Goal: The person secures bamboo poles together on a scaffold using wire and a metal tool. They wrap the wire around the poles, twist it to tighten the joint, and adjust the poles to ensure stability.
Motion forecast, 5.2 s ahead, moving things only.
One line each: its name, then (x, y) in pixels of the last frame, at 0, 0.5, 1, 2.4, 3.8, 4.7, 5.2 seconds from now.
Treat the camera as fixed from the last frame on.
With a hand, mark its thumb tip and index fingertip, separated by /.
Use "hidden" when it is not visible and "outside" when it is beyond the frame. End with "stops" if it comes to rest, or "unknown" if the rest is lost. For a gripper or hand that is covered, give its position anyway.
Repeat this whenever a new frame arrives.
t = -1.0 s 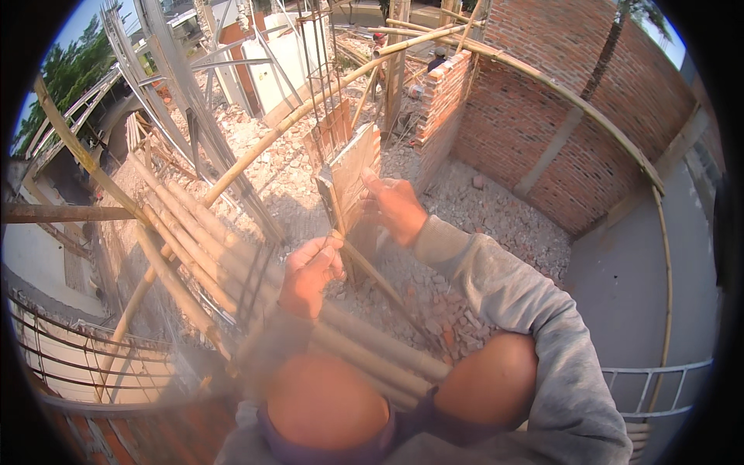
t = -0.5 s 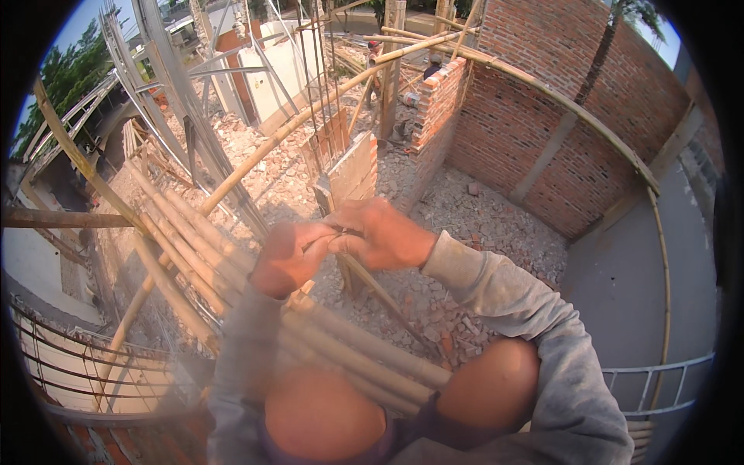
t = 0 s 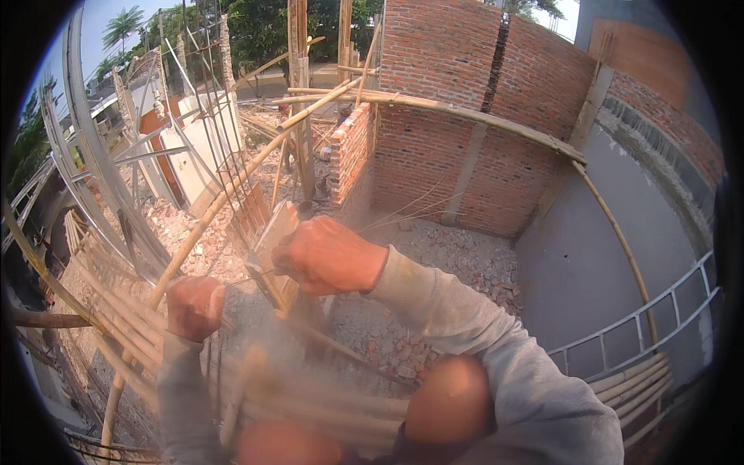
thin metal tie wire: (270, 272) (307, 276) (352, 297) (335, 306) (351, 292) (345, 287) (351, 291)
left hand: (218, 288)/(216, 292) (294, 289)/(294, 278) (345, 308)/(345, 301) (355, 305)/(357, 303) (345, 299)/(347, 302) (333, 291)/(338, 291) (343, 299)/(347, 295)
right hand: (296, 268)/(293, 263) (344, 266)/(341, 262) (381, 288)/(380, 283) (355, 293)/(347, 267) (357, 291)/(361, 286) (361, 286)/(358, 270) (363, 288)/(358, 284)

